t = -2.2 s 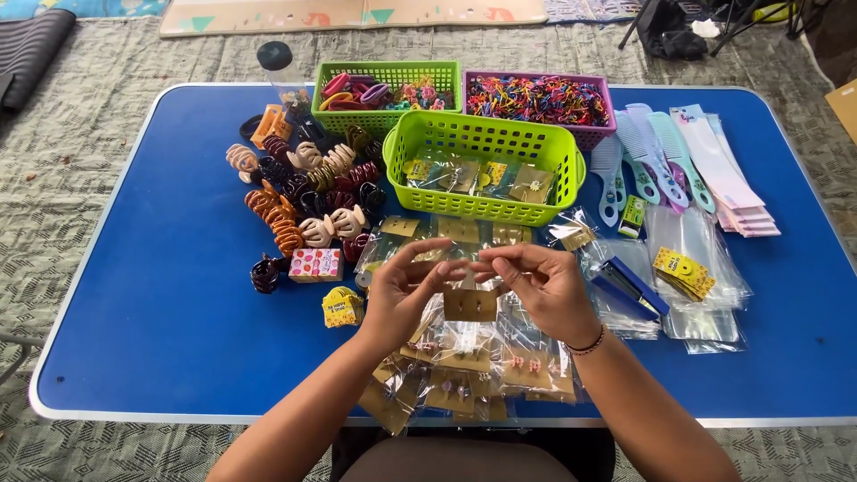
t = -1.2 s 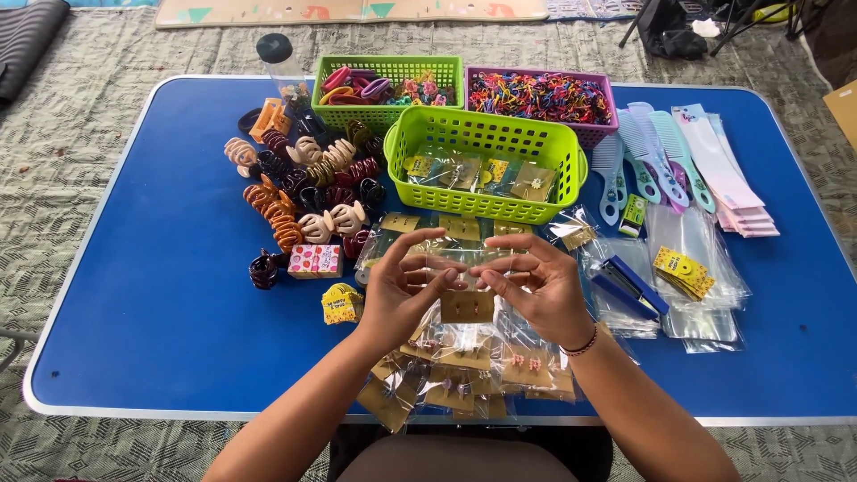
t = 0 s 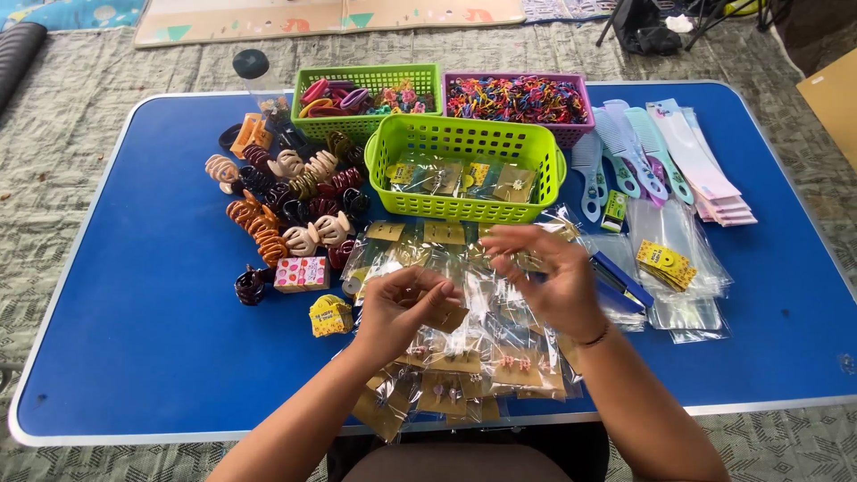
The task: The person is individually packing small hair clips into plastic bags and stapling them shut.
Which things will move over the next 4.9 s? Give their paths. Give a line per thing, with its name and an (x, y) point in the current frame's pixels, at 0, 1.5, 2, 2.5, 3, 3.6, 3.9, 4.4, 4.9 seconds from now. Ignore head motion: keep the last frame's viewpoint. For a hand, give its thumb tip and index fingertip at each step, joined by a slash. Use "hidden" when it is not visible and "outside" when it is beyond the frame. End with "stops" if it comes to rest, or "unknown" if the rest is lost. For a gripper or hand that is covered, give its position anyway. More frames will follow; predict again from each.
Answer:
yellow paper tag: (666, 262) (672, 224) (479, 267) (494, 270) (481, 270) (473, 268) stops
right hand: (490, 258)/(488, 231) (667, 244)/(695, 226) (488, 296)/(485, 255) (495, 269)/(493, 261) (494, 260)/(492, 260) (466, 284)/(471, 275) (466, 282)/(471, 271) (466, 280)/(469, 254) (468, 280)/(469, 246)

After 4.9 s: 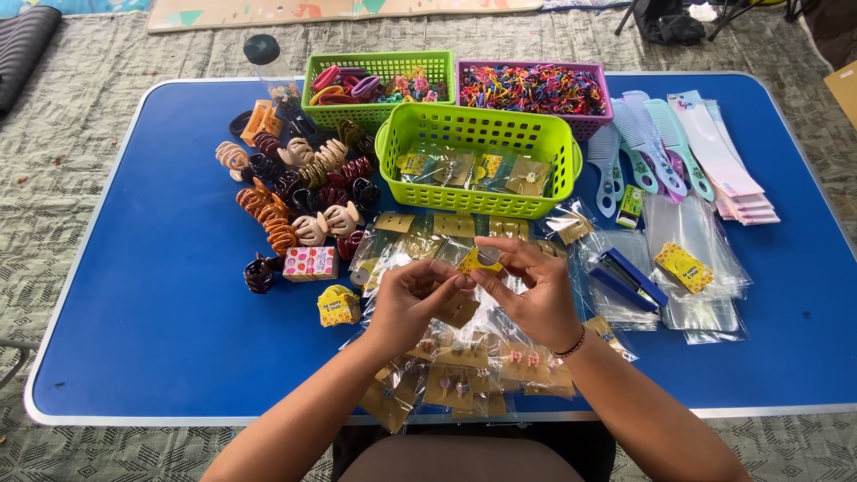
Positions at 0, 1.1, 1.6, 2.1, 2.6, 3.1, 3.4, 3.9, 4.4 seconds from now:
clear bag with pink clips on a brown card: (461, 297) (448, 282) (451, 282) (464, 286) (467, 286) (465, 286) (449, 284) (454, 288) (458, 289)
yellow paper tag: (481, 260) (462, 249) (478, 272) (474, 283) (473, 278) (472, 273) (471, 270) (471, 265) (478, 274)
blue stapler: (628, 280) (618, 264) (546, 259) (490, 277) (485, 277) (484, 277) (529, 261) (586, 295) (586, 295)
left hand: (469, 278)/(468, 281) (441, 266)/(446, 262) (448, 278)/(457, 277) (455, 285)/(469, 287) (457, 283)/(469, 283) (460, 286)/(468, 285) (453, 275)/(456, 271) (458, 273)/(459, 273) (458, 279)/(459, 280)
right hand: (475, 275)/(477, 241) (612, 287)/(633, 260) (517, 284)/(538, 225) (476, 299)/(489, 264) (477, 300)/(483, 264) (475, 297)/(484, 261) (507, 282)/(525, 244) (510, 278)/(495, 259) (477, 281)/(473, 283)

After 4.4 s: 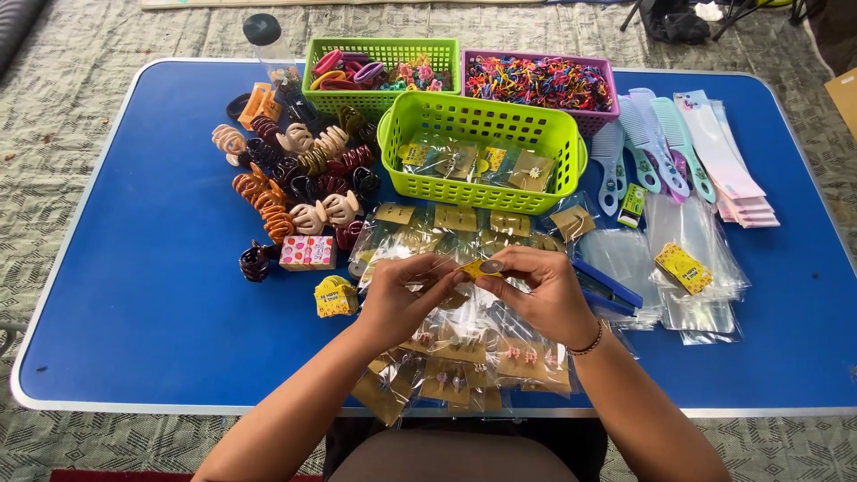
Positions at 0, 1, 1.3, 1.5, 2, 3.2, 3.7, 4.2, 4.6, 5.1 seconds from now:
clear bag with pink clips on a brown card: (459, 284) (459, 291) (463, 298) (471, 241) (506, 169) stops
clear bag with small clips on a brown card: (509, 232) (509, 232) (509, 232) (509, 232) (509, 232) (485, 233) (454, 284) (455, 300) (454, 279) (455, 279)
yellow paper tag: (481, 269) (477, 283) (479, 285) (509, 233) (534, 164) stops
left hand: (460, 274)/(461, 275) (462, 289)/(466, 289) (467, 291)/(473, 294) (450, 267)/(450, 230) (434, 257)/(436, 224) (476, 294)/(472, 237) (441, 260)/(476, 262) (424, 258)/(446, 258) (464, 285)/(441, 214) (462, 267)/(468, 263)
right hand: (479, 276)/(475, 278) (481, 290)/(481, 293) (487, 287)/(485, 297) (514, 236)/(507, 236) (558, 148)/(533, 158) (523, 226)/(496, 221) (489, 259)/(482, 254) (494, 261)/(478, 268) (489, 266)/(483, 248) (487, 266)/(485, 252)

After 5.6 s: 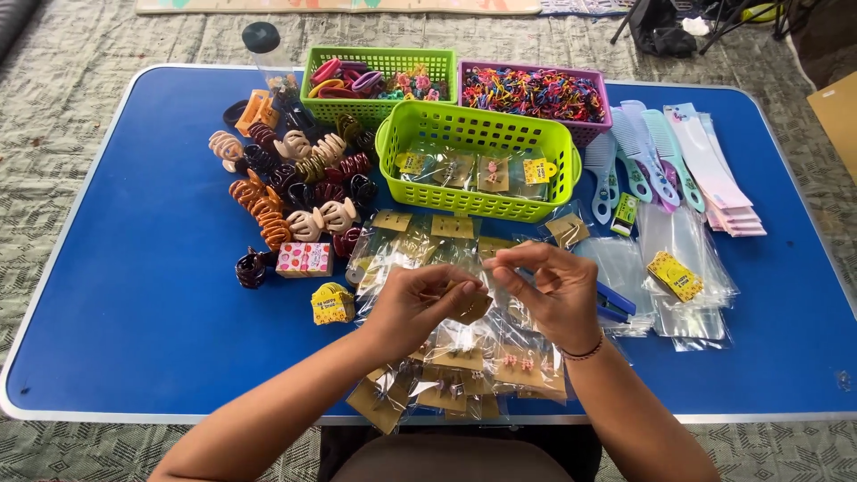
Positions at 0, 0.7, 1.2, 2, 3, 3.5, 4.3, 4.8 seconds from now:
clear bag with small clips on a brown card: (470, 295) (443, 271) (458, 296) (447, 303) (450, 300) stops
yellow paper tag: (675, 274) (674, 263) (618, 236) (510, 252) (489, 262) (479, 272) (480, 277) (483, 271)
left hand: (477, 285)/(483, 286) (443, 265)/(453, 264) (454, 282)/(458, 291) (453, 288)/(457, 295) (451, 281)/(446, 295) (451, 282)/(453, 291) (455, 289)/(459, 293) (445, 269)/(458, 284)
right hand: (493, 273)/(496, 254) (670, 288)/(690, 262) (605, 261)/(618, 216) (526, 274)/(511, 231) (498, 255)/(469, 250) (477, 266)/(472, 260) (475, 275)/(472, 248) (479, 271)/(479, 239)

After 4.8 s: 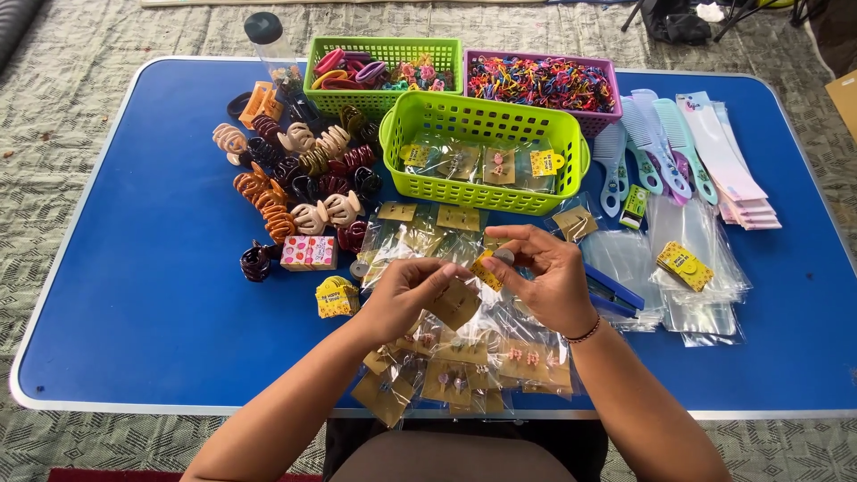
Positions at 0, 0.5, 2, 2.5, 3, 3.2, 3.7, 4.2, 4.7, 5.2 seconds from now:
clear bag with small clips on a brown card: (461, 295) (465, 279) (440, 281) (442, 283) (441, 282) (439, 280) (447, 275) (458, 290) stops
yellow paper tag: (491, 268) (500, 256) (467, 253) (468, 253) (464, 252) (462, 249) (474, 264) hidden hidden hidden
blue stapler: (612, 292) (612, 292) (612, 292) (612, 292) (594, 279) (589, 275) (580, 237) (495, 279) (491, 287) (491, 287)
left hand: (452, 266)/(465, 281) (457, 269)/(464, 274) (454, 260)/(449, 254) (461, 266)/(454, 258) (458, 264)/(449, 257) (448, 261)/(442, 256) (455, 273)/(454, 263) (459, 286)/(470, 285) stops
right hand: (487, 268)/(487, 235) (497, 253)/(503, 224) (490, 262)/(487, 255) (491, 263)/(485, 243) (558, 264)/(560, 243) (579, 299)/(588, 261) (565, 251)/(576, 216) (473, 300)/(484, 264) (476, 300)/(482, 271) (476, 300)/(483, 275)

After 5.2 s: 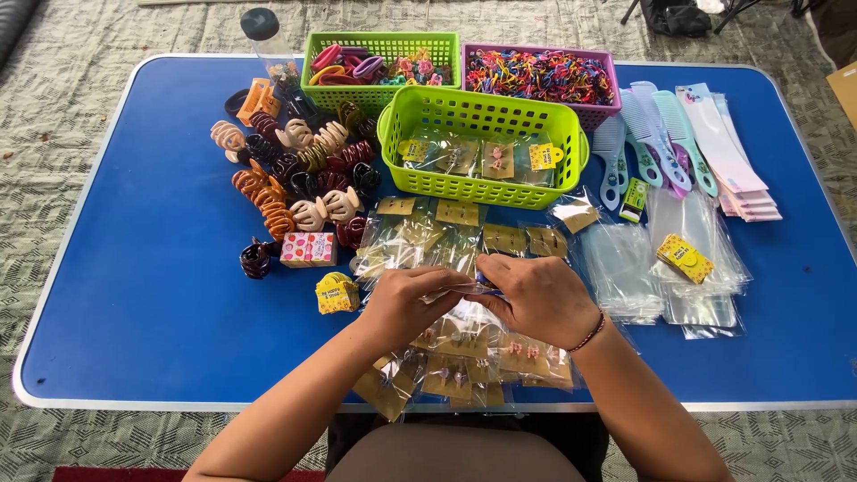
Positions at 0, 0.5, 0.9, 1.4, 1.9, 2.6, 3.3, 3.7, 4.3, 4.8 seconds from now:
clear bag with small clips on a brown card: (455, 291) (442, 278) (448, 285) (448, 290) (448, 289) (467, 238) (461, 132) (424, 137) (426, 154) (424, 157)
yellow paper tag: hidden (466, 254) (472, 258) (472, 269) (475, 269) (505, 225) (466, 111) (415, 121) (428, 142) (455, 155)
blue stapler: (486, 283) (548, 248) (577, 280) stops
left hand: (456, 287)/(468, 286) (456, 259)/(454, 253) (459, 265)/(455, 258) (460, 273)/(456, 268) (458, 278)/(455, 273) (430, 251)/(431, 213) (411, 244)/(409, 211) (408, 245)/(407, 214) (405, 246)/(402, 213) (408, 246)/(409, 214)
right hand: (474, 296)/(481, 270) (521, 260)/(548, 232) (522, 252)/(516, 240) (476, 274)/(473, 281) (479, 280)/(475, 283) (508, 230)/(513, 234) (474, 127)/(486, 128) (424, 132)/(438, 135) (443, 139)/(436, 143) (488, 144)/(444, 163)

